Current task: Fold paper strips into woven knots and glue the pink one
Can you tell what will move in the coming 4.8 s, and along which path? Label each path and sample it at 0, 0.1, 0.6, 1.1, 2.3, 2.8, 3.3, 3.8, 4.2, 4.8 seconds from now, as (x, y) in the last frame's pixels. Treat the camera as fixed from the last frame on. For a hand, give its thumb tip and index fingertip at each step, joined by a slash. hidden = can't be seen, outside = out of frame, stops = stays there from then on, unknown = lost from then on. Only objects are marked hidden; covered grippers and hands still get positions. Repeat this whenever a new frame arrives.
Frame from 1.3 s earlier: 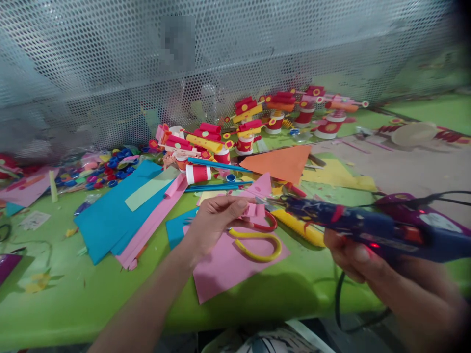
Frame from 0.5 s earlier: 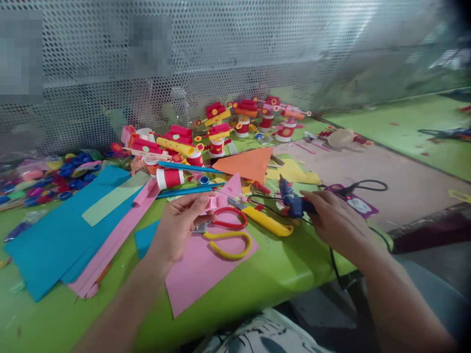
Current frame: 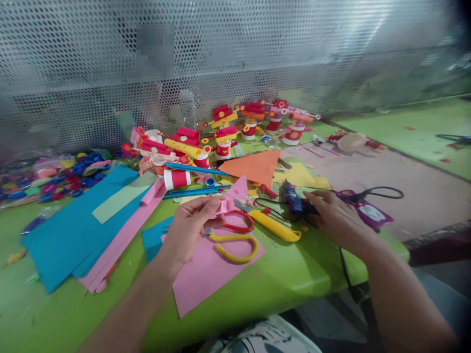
pink woven paper knot: (225, 205) (226, 205) (230, 205) (226, 209) (236, 212) (246, 218) (240, 216) (237, 219) (239, 221) (235, 218)
left hand: (220, 201)/(224, 200) (221, 200)/(225, 199) (223, 201)/(227, 200) (223, 202)/(226, 201) (238, 216)/(240, 204) (243, 225)/(244, 206) (239, 222)/(236, 212) (245, 231)/(239, 218) (244, 234)/(236, 216) (248, 231)/(244, 210)
right hand: (315, 210)/(305, 195) (320, 206)/(309, 191) (246, 223)/(231, 206) (241, 227)/(226, 205) (242, 219)/(238, 208) (247, 220)/(246, 220) (239, 221)/(246, 209) (239, 223)/(242, 218) (244, 224)/(247, 219) (242, 225)/(243, 215)

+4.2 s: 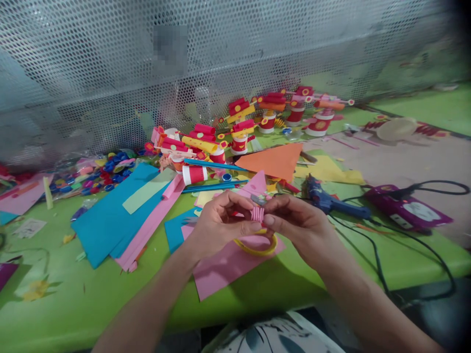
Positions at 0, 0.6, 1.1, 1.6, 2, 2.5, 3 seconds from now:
pink woven paper knot: (258, 214) (254, 211) (253, 208) (262, 213) (256, 211) (258, 212) (241, 200)
left hand: (264, 227)/(255, 209) (267, 224)/(263, 204) (263, 219)/(259, 200) (259, 214)/(263, 207) (254, 206)/(256, 209) (257, 214)/(256, 209) (236, 197)/(234, 197)
right hand: (263, 217)/(266, 212) (261, 218)/(262, 209) (262, 214)/(263, 207) (267, 211)/(266, 209) (278, 209)/(278, 210) (266, 219)/(263, 219) (332, 211)/(328, 198)

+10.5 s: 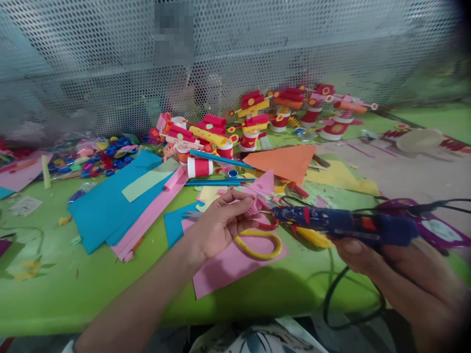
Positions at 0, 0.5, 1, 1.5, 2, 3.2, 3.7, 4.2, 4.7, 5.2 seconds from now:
blue hot glue gun: (346, 224) (346, 222) (344, 222) (348, 228) hidden (331, 193) (351, 198) (327, 207) (282, 194) (235, 174)
pink woven paper knot: (254, 206) (254, 208) (255, 210) (256, 208) (239, 196) (238, 195) (245, 202) (260, 227) hidden hidden
left hand: (253, 200)/(250, 199) (255, 202)/(251, 201) (257, 202)/(251, 201) (259, 203)/(252, 203) (240, 191)/(235, 191) (238, 192)/(234, 189) (254, 215)/(250, 199) (253, 236)/(275, 220) (269, 218)/(269, 206) (240, 186)/(244, 186)

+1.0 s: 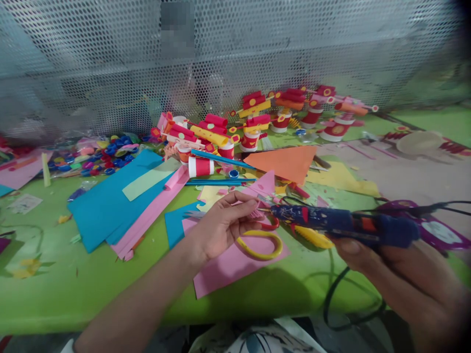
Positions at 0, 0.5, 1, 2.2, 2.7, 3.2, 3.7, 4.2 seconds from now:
blue hot glue gun: (346, 223) (349, 229) hidden (333, 194) (353, 199) (329, 208) (284, 194) (236, 174)
pink woven paper knot: (257, 210) (257, 208) (240, 196) (239, 195) (246, 202) (261, 228) hidden hidden
left hand: (259, 202)/(252, 202) (261, 203)/(254, 204) (241, 191)/(236, 191) (239, 192)/(236, 189) (255, 216)/(251, 199) (254, 236)/(276, 221) (271, 218)/(270, 206) (242, 186)/(245, 187)

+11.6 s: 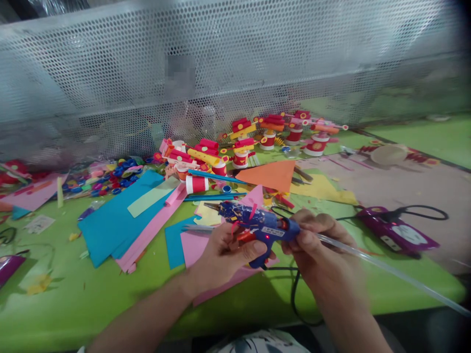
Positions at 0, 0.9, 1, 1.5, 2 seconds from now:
blue hot glue gun: (259, 224) (260, 223) (257, 220) (251, 214) (249, 215)
long clear glue stick: (379, 264) (393, 255) (392, 263) (382, 278) (378, 272)
left hand: (268, 244)/(272, 238) (264, 243)/(266, 230) (261, 237)/(262, 225) (256, 230)/(255, 220) (256, 230)/(250, 224)
right hand: (297, 231)/(308, 232) (296, 231)/(303, 228) (300, 234)/(300, 224) (299, 227)/(297, 223) (288, 227)/(293, 228)

